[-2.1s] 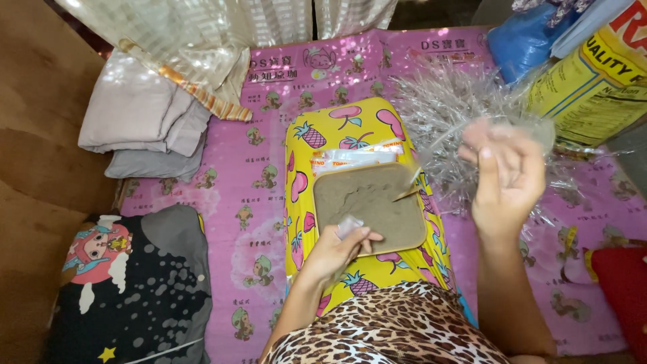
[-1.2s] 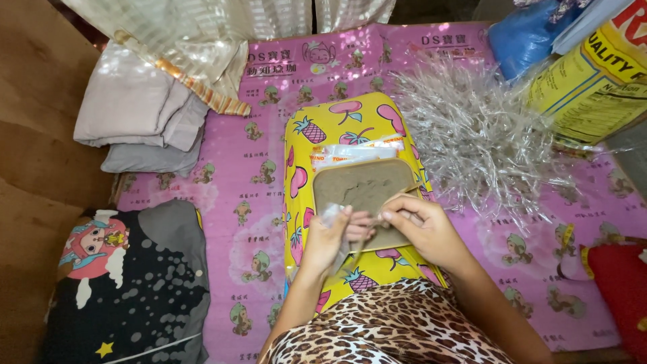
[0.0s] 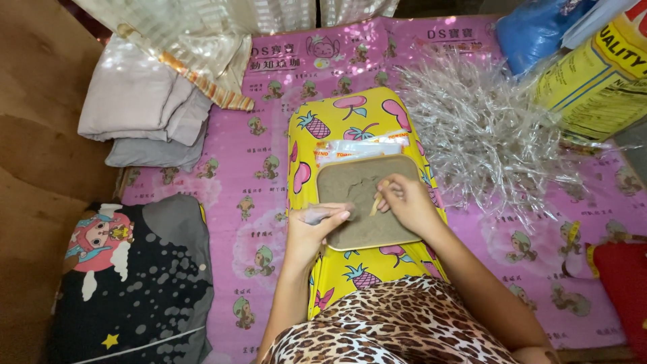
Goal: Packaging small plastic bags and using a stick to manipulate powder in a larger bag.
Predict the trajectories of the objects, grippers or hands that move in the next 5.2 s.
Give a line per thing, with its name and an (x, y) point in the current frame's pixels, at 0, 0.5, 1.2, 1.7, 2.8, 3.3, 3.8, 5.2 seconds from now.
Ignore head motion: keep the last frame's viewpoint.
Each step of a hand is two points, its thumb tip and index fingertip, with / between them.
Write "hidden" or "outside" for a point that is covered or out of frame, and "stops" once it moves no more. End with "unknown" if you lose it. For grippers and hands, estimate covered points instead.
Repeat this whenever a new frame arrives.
wooden popsicle stick: (378, 200) (390, 194) (381, 192) (405, 171) hidden hidden hidden (407, 175)
bunch of small clear plastic bags: (315, 215) (324, 216) (332, 217) (315, 213) (353, 250) (338, 251) (355, 232) (352, 228)
small clear plastic bag: (346, 212) (352, 221) (355, 218) (336, 229) (378, 247) (411, 192) (388, 205) (410, 200)
left hand: (352, 214)/(348, 207) (363, 222)/(355, 216) (366, 213)/(362, 205) (346, 214)/(347, 210) (388, 273)/(392, 266) (367, 280)/(374, 275) (383, 250)/(388, 244) (393, 245)/(392, 225)
right hand: (380, 188)/(377, 186) (404, 168)/(397, 161) (395, 175)/(382, 164) (426, 160)/(418, 150) (380, 219)/(360, 213) (416, 172)/(398, 167) (395, 176)/(379, 174) (428, 158)/(434, 169)

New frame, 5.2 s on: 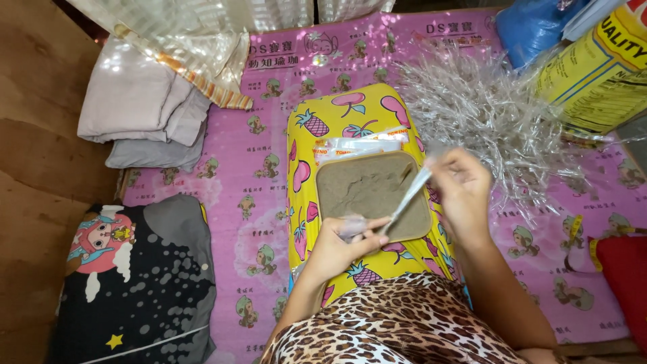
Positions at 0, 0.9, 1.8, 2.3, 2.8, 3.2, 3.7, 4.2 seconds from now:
wooden popsicle stick: (406, 173) (406, 173) (410, 166) (373, 198) (380, 197) (387, 181) (375, 194) (400, 171)
bunch of small clear plastic bags: (351, 226) (350, 220) (313, 216) (308, 214) (319, 216) (323, 216) (321, 217) (307, 216)
left hand: (393, 243)/(391, 223) (372, 226)/(385, 232) (346, 219)/(344, 213) (337, 211)/(340, 203) (353, 220)/(347, 208) (356, 222)/(351, 210) (355, 218)/(353, 208) (340, 214)/(341, 205)
right hand: (426, 155)/(433, 166) (368, 225)/(367, 219) (401, 175)/(402, 146) (385, 175)/(376, 174) (391, 172)/(382, 168) (407, 153)/(397, 145) (404, 173)/(389, 160) (391, 178)/(392, 154)

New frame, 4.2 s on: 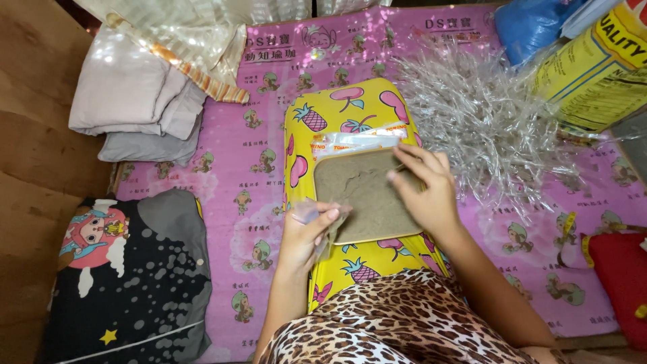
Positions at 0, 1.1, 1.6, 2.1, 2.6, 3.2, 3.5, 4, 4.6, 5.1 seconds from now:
wooden popsicle stick: (400, 168) (404, 169) (404, 169) (404, 169) (404, 169) (404, 169) (404, 169) (404, 169) (389, 179) (378, 186)
bunch of small clear plastic bags: (305, 212) (329, 217) (348, 221) (353, 216) (345, 218) (355, 214) (351, 216) (338, 208) (327, 220) (311, 212)
small clear plastic bag: (334, 224) (395, 214) (335, 193) (379, 212) (376, 207) (580, 101) hidden hidden hidden hidden
small clear plastic bag: hidden hidden hidden hidden hidden hidden hidden (351, 235) (352, 225) (339, 217)
left hand: (339, 211)/(341, 201) (358, 220)/(367, 218) (373, 224)/(386, 226) (373, 215)/(381, 227) (380, 225)/(372, 204) (362, 215)/(355, 251) (369, 216)/(384, 219) (361, 213)/(370, 218) (364, 226)/(360, 216) (346, 216)/(342, 206)
right hand: (391, 174)/(393, 151) (419, 177)/(402, 179) (384, 208)/(370, 210) (380, 211)/(389, 207) (387, 200)/(381, 197) (592, 109)/(613, 108) (437, 164)/(444, 156) (376, 208)/(373, 209) (385, 190)/(395, 169) (396, 165)/(392, 159)

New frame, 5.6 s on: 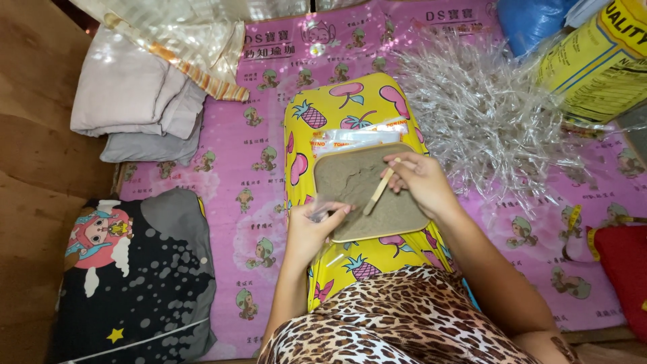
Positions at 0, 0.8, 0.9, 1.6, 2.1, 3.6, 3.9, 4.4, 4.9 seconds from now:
wooden popsicle stick: (379, 190) (369, 200) (368, 199) (396, 183) (418, 172) stops
bunch of small clear plastic bags: (319, 211) (324, 212) (320, 209) (318, 209) (342, 227) (347, 210) (352, 214) (350, 222) (330, 206)
small clear plastic bag: (342, 218) (345, 231) (341, 230) (338, 230) hidden (375, 207) (372, 214) (403, 196) (537, 101)
left hand: (350, 212)/(347, 205) (362, 211)/(359, 201) (357, 209)/(353, 200) (353, 209)/(342, 197) (369, 235)/(368, 225) (362, 203)/(378, 216) (374, 217)/(378, 220) (381, 242)/(380, 211) (341, 194)/(368, 198)
right hand: (392, 163)/(385, 157) (384, 178)/(372, 170) (389, 182)/(375, 176) (369, 216)/(375, 170) (360, 222)/(341, 212) (379, 207)/(383, 200) (371, 218)/(375, 213) (422, 155)/(425, 158) (525, 133)/(583, 116)

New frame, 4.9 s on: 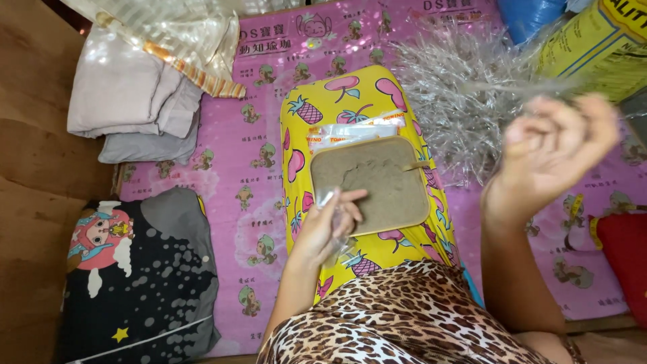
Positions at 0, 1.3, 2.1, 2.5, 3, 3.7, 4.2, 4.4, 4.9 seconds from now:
wooden popsicle stick: (417, 166) (417, 166) (416, 167) (375, 175) (365, 190) (368, 178) (405, 146) (400, 152) (407, 152)
bunch of small clear plastic bags: (328, 202) (319, 205) (252, 238) (243, 243) (307, 199) (323, 193) (303, 190) (301, 190) (321, 207)
small clear plastic bag: hidden (350, 224) (294, 228) (288, 232) (333, 210) (345, 204) (327, 207) (329, 205) (344, 207)
left hand: (339, 191)/(366, 193) (357, 204)/(356, 197) (299, 224)/(296, 220) (286, 231)/(287, 225) (347, 207)/(344, 204) (361, 197)/(356, 186) (338, 194)/(335, 184) (344, 191)/(337, 183) (371, 219)/(360, 188)
right hand: (524, 124)/(584, 105) (363, 222)/(359, 215) (413, 173)/(412, 155) (390, 160)/(386, 154) (373, 167)/(368, 162) (381, 158)/(375, 150) (428, 134)/(419, 129) (407, 147)/(403, 139) (353, 204)/(342, 205)

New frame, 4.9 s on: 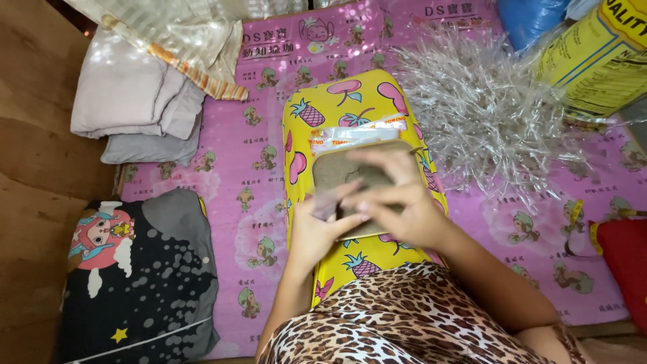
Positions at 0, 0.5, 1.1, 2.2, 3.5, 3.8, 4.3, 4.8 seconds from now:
wooden popsicle stick: (414, 151) (414, 151) (414, 151) (414, 151) (414, 151) (414, 151) (403, 156) (365, 192)
bunch of small clear plastic bags: (323, 207) (355, 242) (370, 219) (349, 212) (323, 195) (330, 216) (300, 212) (309, 210)
small clear plastic bag: (347, 207) (415, 197) (379, 178) (401, 188) hidden hidden hidden hidden
small clear plastic bag: hidden hidden hidden hidden hidden (349, 228) (323, 222) (333, 216)
left hand: (373, 220)/(363, 189) (389, 272)/(393, 264) (391, 218)/(398, 238) (380, 227)/(378, 207) (349, 193)/(353, 197) (372, 220)/(370, 213) (336, 209)/(336, 203) (344, 208)/(340, 201)
right hand: (356, 205)/(345, 206) (457, 128)/(436, 123) (400, 168)/(383, 177) (425, 147)/(423, 147) (374, 205)/(374, 199) (369, 214)/(369, 208) (407, 160)/(403, 147) (369, 176)/(362, 172)

